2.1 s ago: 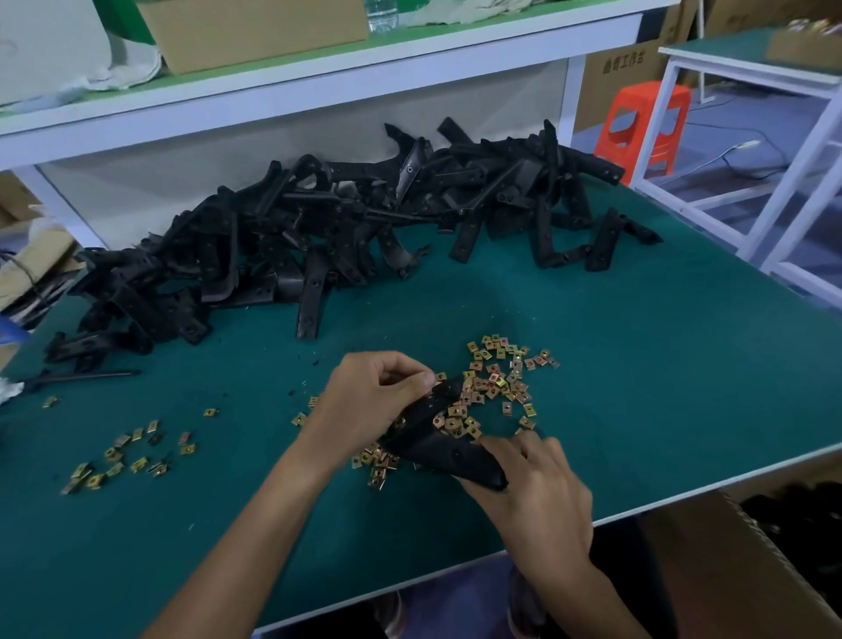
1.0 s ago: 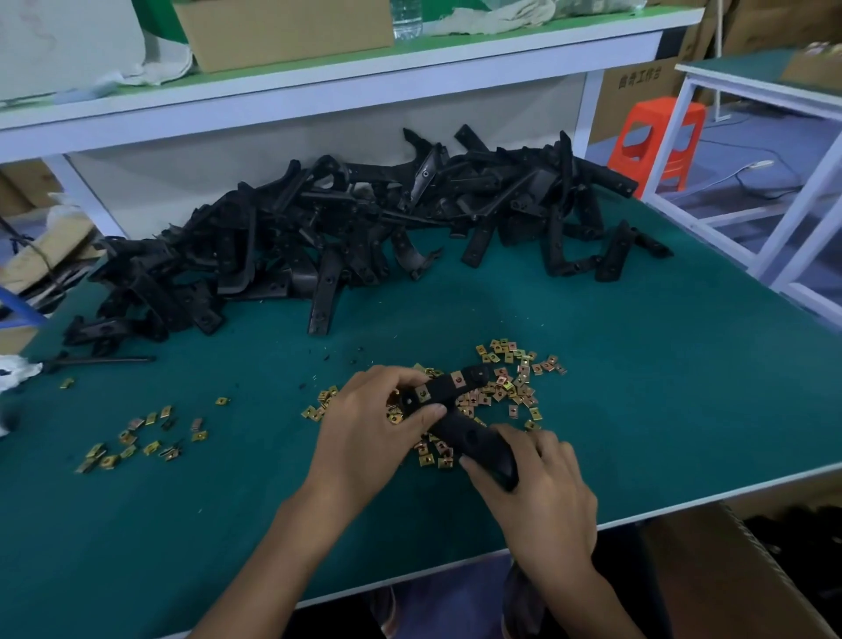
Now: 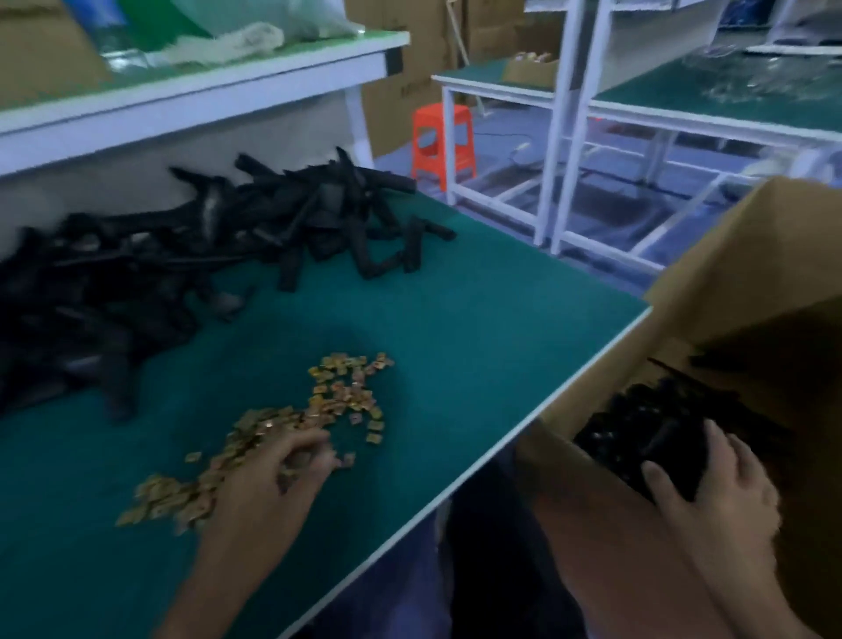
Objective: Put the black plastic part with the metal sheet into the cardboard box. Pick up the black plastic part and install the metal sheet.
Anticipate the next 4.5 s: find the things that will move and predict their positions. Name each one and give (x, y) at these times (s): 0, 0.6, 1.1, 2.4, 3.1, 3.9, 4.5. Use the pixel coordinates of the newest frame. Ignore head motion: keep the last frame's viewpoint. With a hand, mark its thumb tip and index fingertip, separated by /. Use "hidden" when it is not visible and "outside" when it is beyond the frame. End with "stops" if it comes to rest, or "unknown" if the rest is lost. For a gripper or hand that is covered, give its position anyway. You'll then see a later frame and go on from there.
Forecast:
black plastic bracket: (117, 373) (119, 368) (93, 377) (316, 433) (317, 432) (314, 435) (307, 443)
left hand: (327, 453)/(332, 442) (149, 404)/(128, 414) (101, 416)/(111, 436) (272, 485)/(272, 485) (252, 480)/(251, 487) (218, 464)/(227, 478) (242, 473)/(243, 458)
right hand: (644, 468)/(703, 431) (366, 466)/(380, 440) (364, 467)/(375, 442) (345, 469)/(345, 416) (343, 473)/(343, 419) (343, 474)/(343, 419) (330, 476)/(340, 418)

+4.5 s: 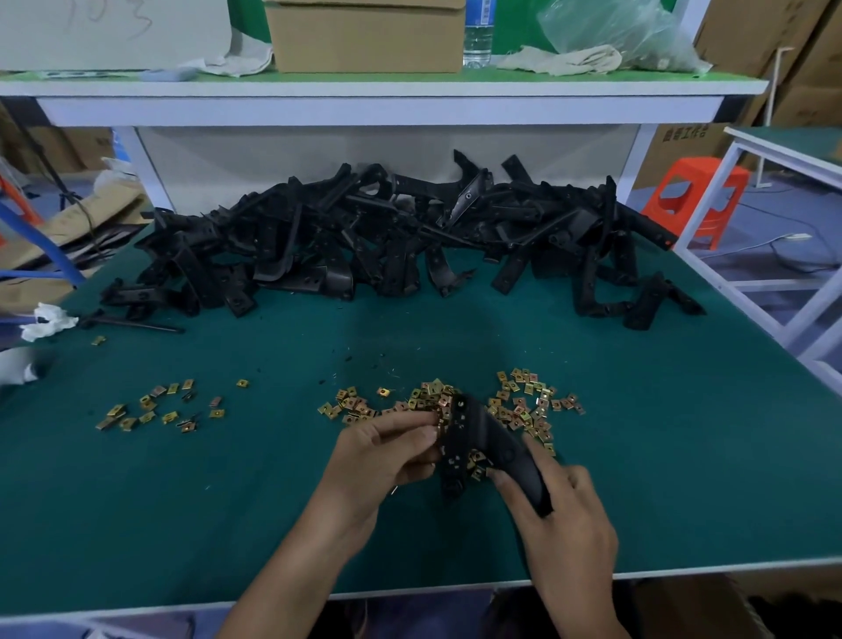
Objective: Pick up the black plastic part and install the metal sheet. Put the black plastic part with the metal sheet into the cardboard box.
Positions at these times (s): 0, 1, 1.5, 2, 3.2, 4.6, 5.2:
black plastic bracket: (491, 441) (482, 444) (486, 440) (485, 440) (480, 442) outside hidden
small brass metal clip: (438, 428) (442, 460) (448, 462) (445, 461) (443, 466) outside hidden
small brass metal clip: hidden hidden hidden hidden (438, 418) outside hidden
left hand: (432, 433)/(440, 423) (443, 461)/(441, 434) (441, 427)/(449, 431) (381, 389)/(381, 390) (431, 426)/(434, 413) unknown
right hand: (494, 482)/(522, 435) (491, 484)/(509, 446) (494, 480)/(513, 444) (492, 482)/(512, 445) (491, 484)/(511, 447) outside (590, 492)/(591, 468)

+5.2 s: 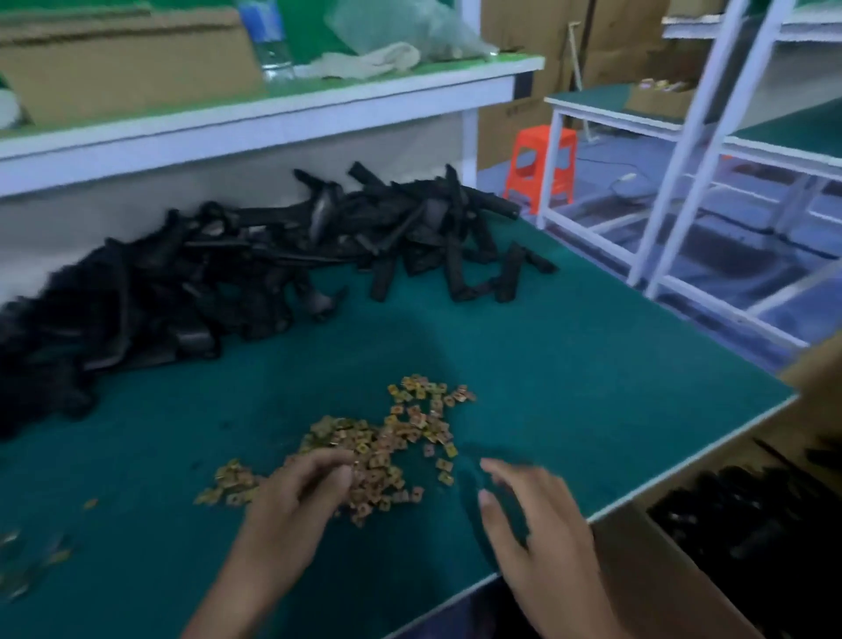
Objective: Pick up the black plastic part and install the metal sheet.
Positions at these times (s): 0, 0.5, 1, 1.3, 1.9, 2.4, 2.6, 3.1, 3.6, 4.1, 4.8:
black plastic bracket: hidden (245, 299) (167, 302) (103, 264) (371, 521) (383, 513) (383, 511) (373, 519) (358, 532) (356, 537) (360, 565)
black plastic bracket: hidden hidden (218, 336) (201, 354) (197, 363) stops
left hand: (346, 468)/(361, 465) (275, 324)/(248, 301) (177, 327)/(167, 335) (116, 298)/(100, 309) (289, 532)/(304, 518) (297, 450)/(297, 452) (287, 450)/(288, 454) (285, 502)/(295, 485) (303, 520)/(330, 530) (306, 523)/(327, 546) (316, 569)/(332, 593)

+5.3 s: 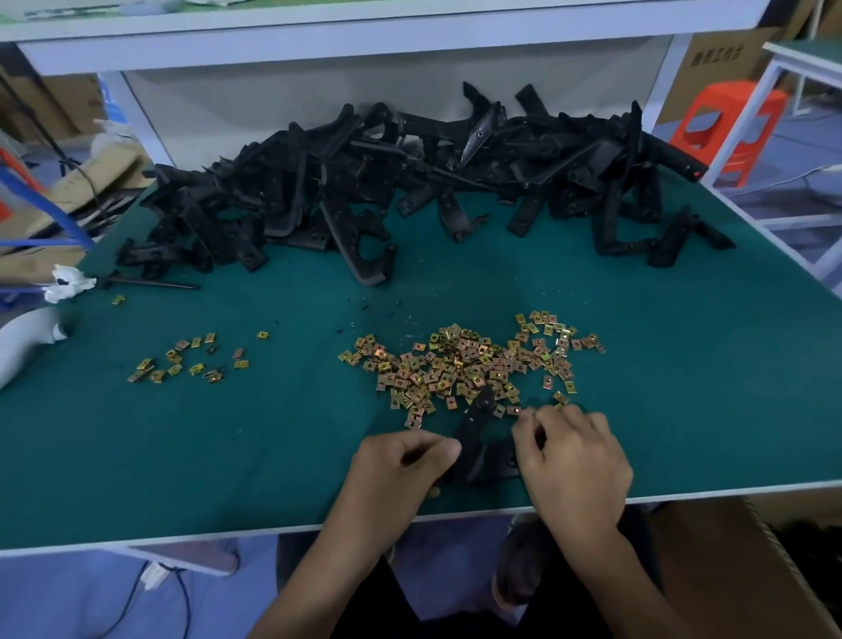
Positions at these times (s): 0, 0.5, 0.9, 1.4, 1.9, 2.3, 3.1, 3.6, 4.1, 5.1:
black plastic bracket: (476, 451) (475, 451) (476, 445) (486, 407) (477, 407) (472, 408) (462, 420) (463, 422) (478, 423) (490, 417)
small brass metal clip: hidden (447, 443) (446, 449) (452, 385) (449, 387) (446, 389) (430, 417) (431, 418) (434, 412) (441, 400)
small brass metal clip: hidden hidden hidden hidden hidden (450, 344) (464, 363) (456, 366) (458, 377) (469, 376)
left hand: (452, 441)/(461, 449) (445, 438)/(459, 455) (473, 460)/(456, 460) (470, 382)/(442, 413) (423, 343)/(422, 350) (446, 342)/(450, 341) (454, 364)/(471, 359) (451, 363)/(462, 366) (474, 389)/(467, 369) (474, 397)/(467, 373)
right hand: (534, 413)/(541, 439) (535, 412)/(541, 438) (535, 414)/(542, 438) (487, 433)/(516, 407) (490, 431)/(517, 415) (487, 433)/(515, 414) (478, 448)/(504, 417) (480, 448)/(504, 417) (479, 446)/(504, 419) (486, 444)/(508, 414)

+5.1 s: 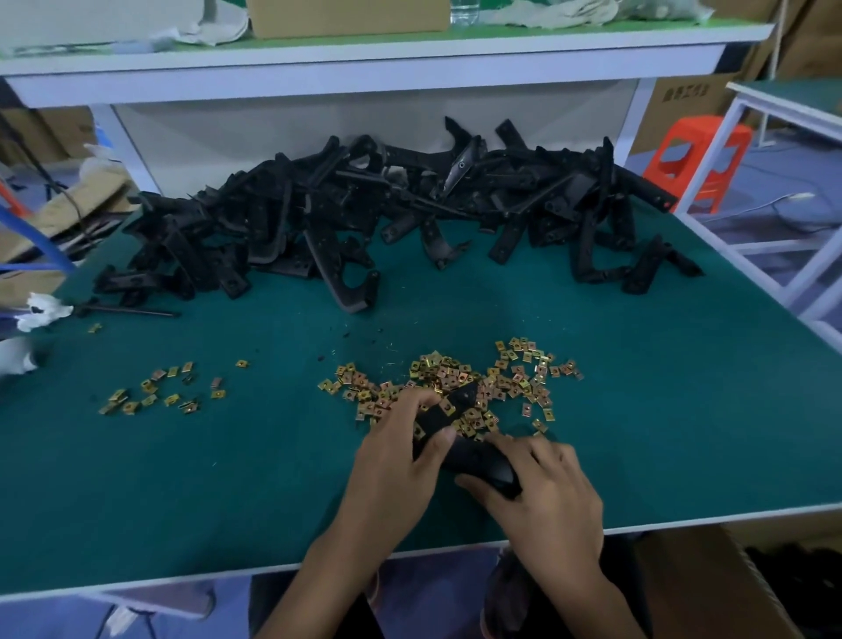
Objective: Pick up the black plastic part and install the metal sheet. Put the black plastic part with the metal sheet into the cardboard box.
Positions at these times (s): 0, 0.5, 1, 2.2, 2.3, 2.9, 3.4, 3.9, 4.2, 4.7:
black plastic bracket: (467, 448) (548, 478) hidden hidden hidden hidden hidden hidden hidden hidden
black plastic bracket: (334, 275) (334, 275) (334, 275) (346, 258) (361, 247) (457, 427) (462, 427) (468, 411) (499, 407) (487, 407)
small brass metal clip: (418, 431) (508, 440) hidden hidden hidden hidden hidden hidden hidden hidden
small brass metal clip: (446, 406) (551, 430) hidden hidden hidden hidden hidden hidden hidden hidden
left hand: (450, 428)/(443, 404) (528, 456)/(537, 414) (511, 461)/(520, 436) (332, 284)/(319, 271) (314, 278)/(319, 264) (409, 362)/(422, 349) (426, 349)/(429, 348) (385, 369)/(406, 366) (399, 408)/(411, 404) (424, 440)/(427, 448)
right hand: (464, 475)/(487, 444) (531, 526)/(559, 477) unknown

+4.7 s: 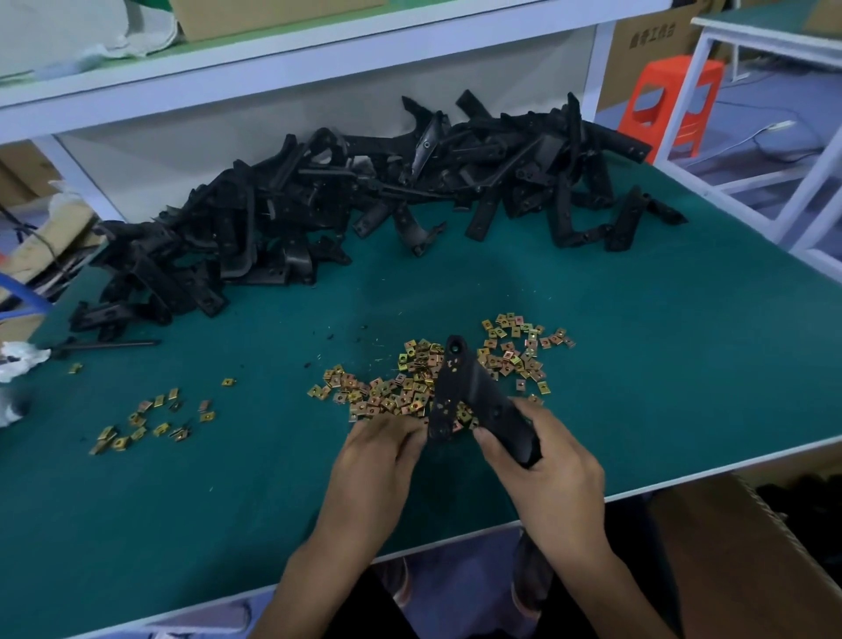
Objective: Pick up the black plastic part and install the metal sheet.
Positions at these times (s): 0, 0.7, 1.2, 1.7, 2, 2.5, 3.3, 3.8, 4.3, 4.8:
black plastic bracket: (476, 391) (459, 404) (455, 408) (449, 413) (450, 403) (454, 396) (454, 403) (451, 404) stops
small brass metal clip: hidden hidden hidden hidden hidden hidden (385, 375) (407, 393) (412, 395) (412, 388)
left hand: (419, 433)/(423, 440) (397, 426)/(407, 406) (415, 432)/(411, 415) (427, 436)/(424, 422) (429, 433)/(416, 435) (438, 423)/(417, 449) (380, 377)/(390, 371) (401, 394)/(409, 393) (410, 403)/(416, 394) (406, 397)/(412, 384)
right hand: (480, 436)/(503, 410) (473, 445)/(489, 411) (474, 451)/(490, 412) (472, 455)/(490, 415) (474, 447)/(493, 409) (482, 440)/(497, 404) (478, 440)/(494, 407) stops

